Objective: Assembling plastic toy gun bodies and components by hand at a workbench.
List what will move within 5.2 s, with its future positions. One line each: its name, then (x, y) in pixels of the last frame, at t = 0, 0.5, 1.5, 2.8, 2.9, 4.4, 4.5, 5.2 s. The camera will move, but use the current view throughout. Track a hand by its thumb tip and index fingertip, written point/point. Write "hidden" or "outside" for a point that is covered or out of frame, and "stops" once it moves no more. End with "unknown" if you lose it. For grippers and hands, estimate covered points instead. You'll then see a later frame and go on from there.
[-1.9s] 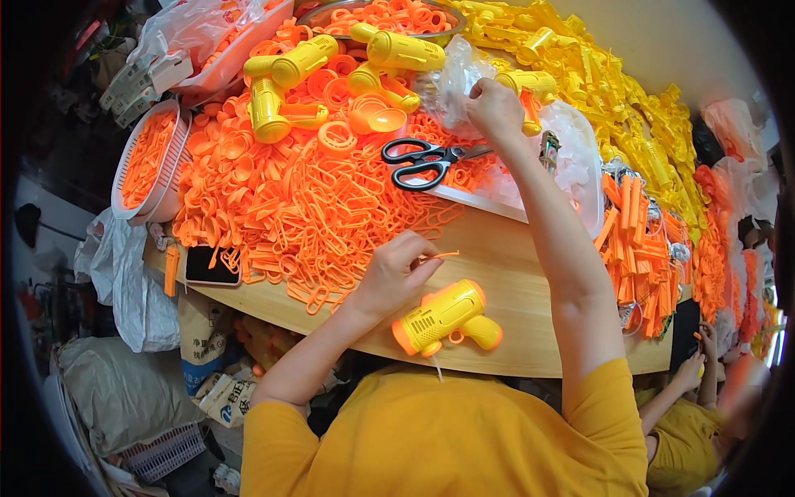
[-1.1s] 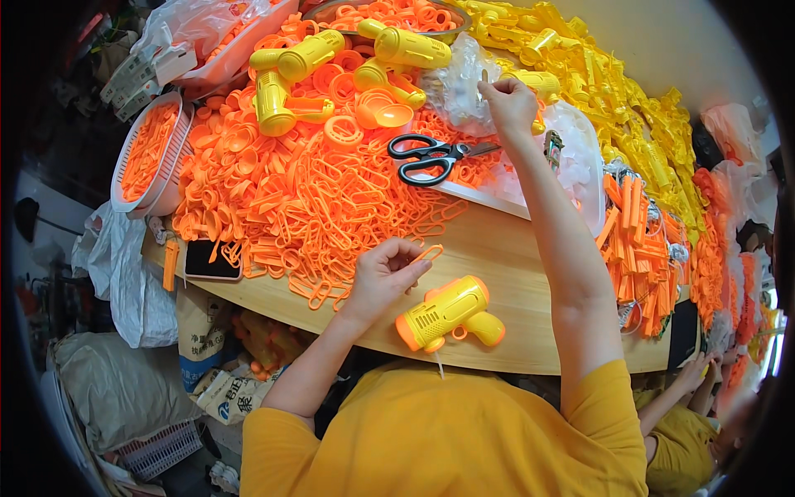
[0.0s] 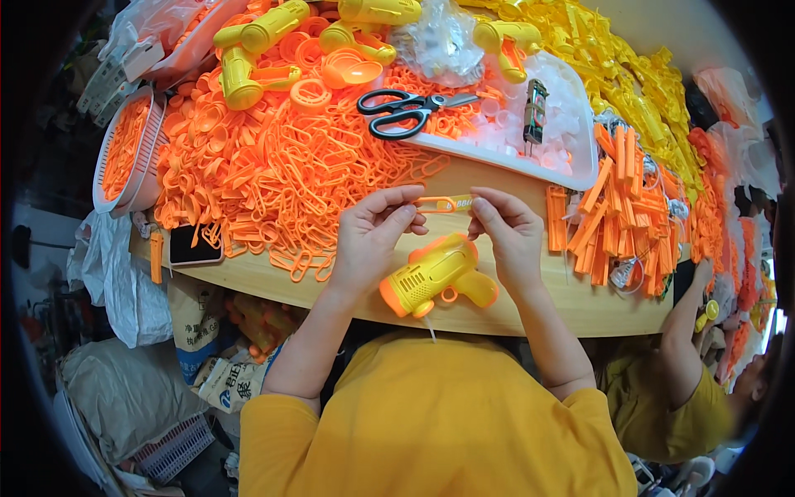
orange oval loop frame: (434, 204) (449, 231) (459, 239) (439, 266) (438, 266) hidden hidden hidden
small Bubble label plate: (461, 203) (461, 223) (459, 240) (440, 266) (439, 266) hidden hidden hidden
left hand: (412, 207)/(416, 189) (425, 228)/(430, 212) (438, 246)/(440, 230) (424, 272)/(424, 246) (424, 270)/(423, 243) (251, 62)/(211, 58) (262, 64)/(218, 62) (254, 102)/(236, 88)
right hand: (480, 202)/(472, 190) (481, 227)/(473, 210) (486, 235)/(481, 225) (455, 258)/(460, 243) (455, 258)/(460, 244) (464, 251)/(466, 240) (464, 253)/(467, 242) (450, 233)/(448, 219)

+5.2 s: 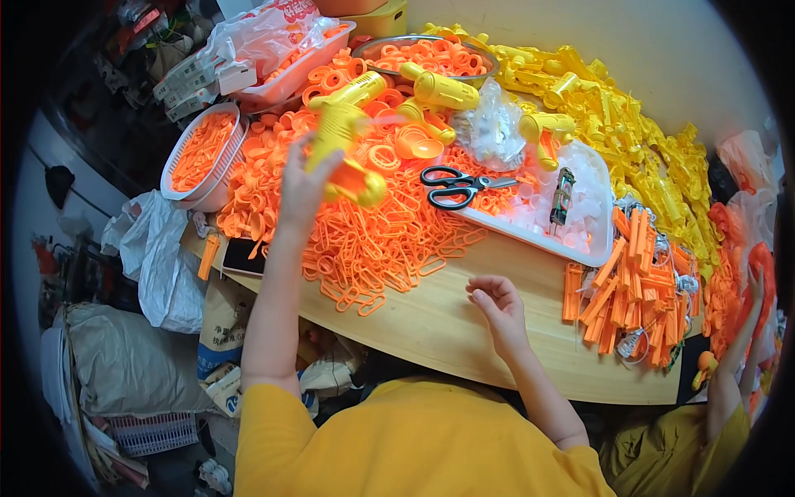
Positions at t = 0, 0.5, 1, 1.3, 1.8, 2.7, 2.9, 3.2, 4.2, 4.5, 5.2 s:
yellow toy gun body: (335, 143) (492, 288) (501, 307) (498, 312) (486, 312) (459, 333) (455, 338) (457, 341) (462, 344) (461, 350) (463, 330)
orange nozzle ring: (384, 157) (384, 157) (384, 160) (384, 160) (381, 166) (447, 307) (442, 315) (441, 323) hidden hidden hidden
left hand: (339, 154)/(323, 137) (446, 246)/(445, 231) (390, 174)/(379, 165) (389, 177)/(377, 167) (374, 155)/(378, 149) (473, 289)/(448, 290) (474, 287)/(464, 295) (475, 305)/(475, 308) (457, 333)/(493, 313) (455, 346)/(492, 325) (451, 385)/(487, 369)
right hand: (478, 292)/(478, 281) (519, 272)/(477, 252) (517, 284)/(498, 275) (508, 288)/(493, 277) (475, 302)/(479, 276) (441, 341)/(448, 304) (438, 347)/(445, 315) (438, 351)/(444, 322) (443, 367)/(444, 320) (441, 377)/(442, 331) (443, 399)/(438, 373)

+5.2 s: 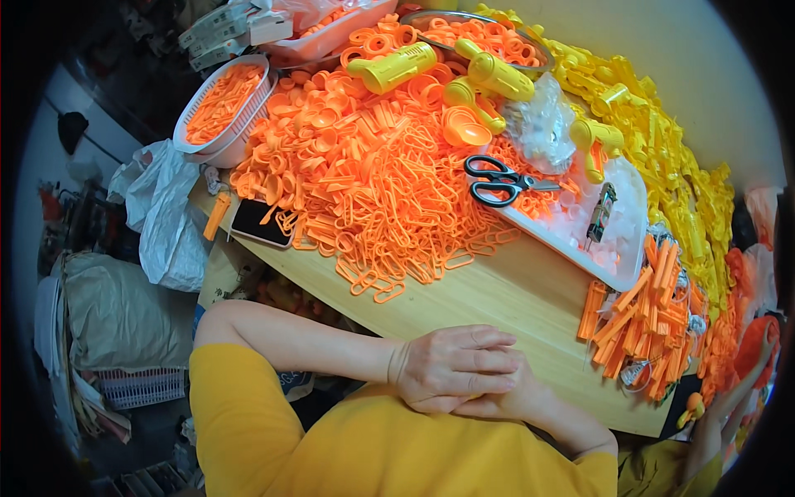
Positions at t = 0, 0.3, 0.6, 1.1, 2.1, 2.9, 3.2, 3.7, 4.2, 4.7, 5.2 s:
yellow toy gun body: (487, 336) (489, 328) (500, 303) (502, 316) (484, 306) (466, 324) (472, 314) (475, 314) (478, 315) (495, 316) (495, 326)
orange nozzle ring: hidden (493, 298) (517, 258) hidden hidden hidden hidden hidden hidden (476, 353) (479, 365)
orange dome cap: (471, 130) (471, 130) (471, 130) (471, 130) (477, 296) (472, 303) (471, 305) (474, 305) (477, 306) (516, 275) (515, 282)
small orange handle cap: hidden hidden hidden hidden hidden hidden hidden hidden hidden (465, 230) (460, 264)
left hand: (468, 393)/(508, 381) (501, 284)/(517, 255) (465, 320)/(471, 289) (490, 253)/(483, 257) (517, 246)/(497, 259) (513, 287)/(492, 292) (464, 133)/(441, 118) (440, 126)/(428, 110) (422, 114)/(423, 104) (457, 219)/(459, 212) (458, 269)/(467, 247)
right hand: (453, 402)/(453, 375) (471, 329)/(486, 286) (524, 263)/(491, 264) (482, 343)/(507, 297) (454, 314)/(486, 280) (442, 328)/(468, 299) (448, 321)/(480, 289) (449, 320)/(484, 288) (451, 320)/(488, 288) (499, 291)/(496, 276) (511, 294)/(490, 284)

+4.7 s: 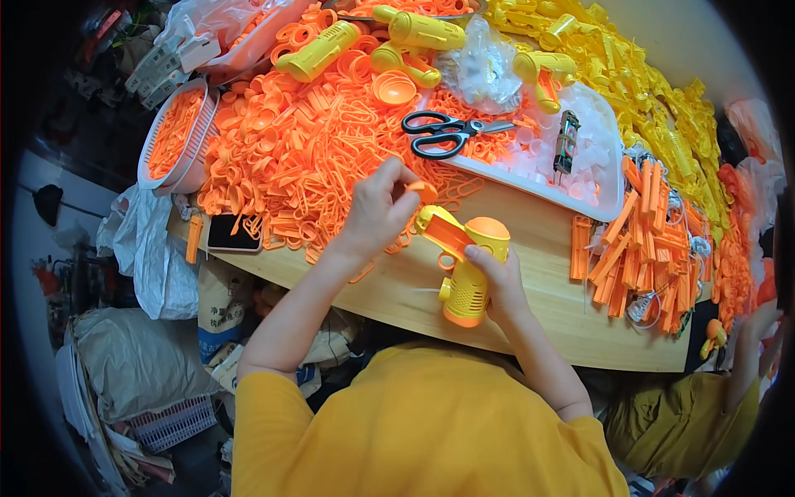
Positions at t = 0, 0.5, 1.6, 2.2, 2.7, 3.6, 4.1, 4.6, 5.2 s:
yellow toy gun body: (473, 276) (476, 286) (461, 294) (467, 295) (495, 285) (494, 284) (466, 309) (467, 313) (487, 277)
orange nozzle ring: (461, 318) (466, 331) (456, 337) (458, 335) (480, 325) (510, 327) (489, 338) (489, 346) (499, 322)
orange dome cap: (487, 229) (488, 235) (470, 244) (479, 246) (512, 238) (479, 231) hidden hidden (474, 229)
small orange handle cap: (421, 193) (422, 229) (405, 244) (419, 241) (457, 222) (427, 274) (399, 298) (410, 279) (421, 260)
small orange sight strip: hidden hidden hidden hidden (278, 105) (455, 230) (464, 267) (467, 281) hidden
left hand: (411, 183)/(411, 175) (420, 235)/(426, 210) (296, 153)/(293, 150) (293, 109)/(286, 106) (304, 112)/(294, 98) (462, 237)/(464, 207) (477, 286)/(489, 263) (463, 265)/(473, 246) (365, 258)/(345, 265)
right hand: (469, 249)/(468, 233) (484, 250)/(463, 243) (459, 261)/(449, 252) (470, 257)/(461, 254) (523, 248)/(488, 244) (528, 252)/(473, 260) (489, 258)/(444, 276) (470, 277)/(445, 276) (511, 250)/(471, 249)

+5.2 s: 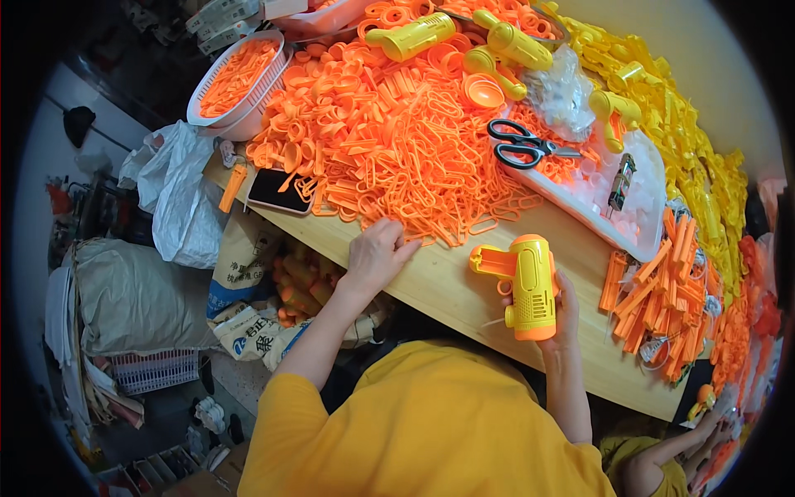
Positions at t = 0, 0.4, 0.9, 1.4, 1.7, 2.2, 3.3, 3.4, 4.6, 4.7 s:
yellow toy gun body: (533, 288) (543, 284) (553, 285) (548, 285) (547, 283) (560, 276) (565, 281) (565, 282) (534, 289) (534, 291)
orange nozzle ring: (535, 333) (540, 328) (547, 329) (542, 328) (541, 327) (545, 319) (535, 315) (535, 316) (552, 329) (555, 328)
orange dome cap: (529, 241) (544, 239) (558, 241) (553, 240) (552, 239) (572, 233) (596, 242) (595, 243) (517, 256) (510, 261)
small orange handle cap: (475, 258) (489, 252) (503, 248) (498, 248) (497, 247) (520, 228) (550, 207) (551, 207) (471, 282) (470, 293)
left hand: (417, 245)/(394, 247) (408, 244)/(389, 240) (312, 109)/(309, 109) (327, 94)/(316, 97) (329, 98)/(314, 107) (349, 105)/(349, 97) (519, 278)/(528, 261) (519, 284)/(527, 263) (477, 239)/(474, 236) (477, 239)/(474, 235)
right hand: (561, 268)/(523, 259) (572, 268)/(535, 258) (581, 271)/(546, 259) (577, 271)/(541, 259) (575, 270)/(539, 258) (586, 268)/(553, 248) (580, 277)/(557, 250) (579, 276)/(555, 248) (533, 289)/(533, 260) (533, 288)/(531, 258)

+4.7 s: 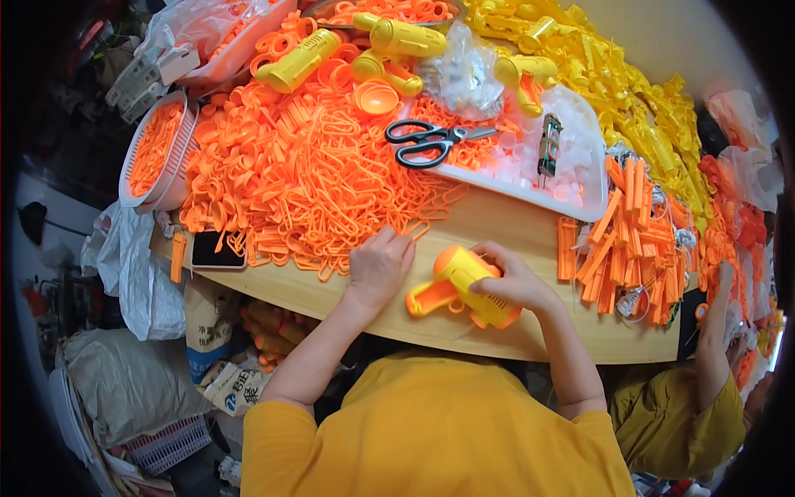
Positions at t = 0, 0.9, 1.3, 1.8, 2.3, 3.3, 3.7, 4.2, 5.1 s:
yellow toy gun body: (477, 286) (458, 277) (458, 277) (458, 277) (458, 277) (453, 272) (452, 273) (447, 277) (441, 293)
orange nozzle ring: (509, 317) (501, 280) (501, 280) hidden hidden hidden hidden hidden (409, 301)
orange dome cap: (446, 261) (416, 268) (416, 268) hidden hidden hidden hidden (418, 272) hidden
small orange handle cap: (412, 304) (411, 323) (411, 323) (411, 323) (411, 323) (416, 323) (416, 326) (420, 332) hidden
orange oval loop frame: (419, 231) (414, 237) (391, 240) (458, 246) (466, 263) (453, 271) (456, 274) (448, 279) hidden
small Bubble label plate: hidden (478, 70) (490, 77) (469, 245) (466, 263) (453, 271) (456, 274) (449, 279) hidden
left hand: (410, 246)/(407, 243) (400, 253)/(398, 247) (391, 241)/(389, 232) (434, 248)/(442, 233) (444, 263)/(451, 250) (438, 278)/(447, 264) (444, 281)/(450, 268) (436, 278)/(435, 255) (421, 221)/(415, 226)
right hand: (478, 281)/(471, 249) (470, 77)/(470, 62) (504, 74)/(504, 66) (493, 242)/(491, 230) (493, 263)/(482, 248) (479, 276)/(479, 258) (467, 272)/(474, 264) (468, 277)/(476, 271) (437, 324)/(424, 276)

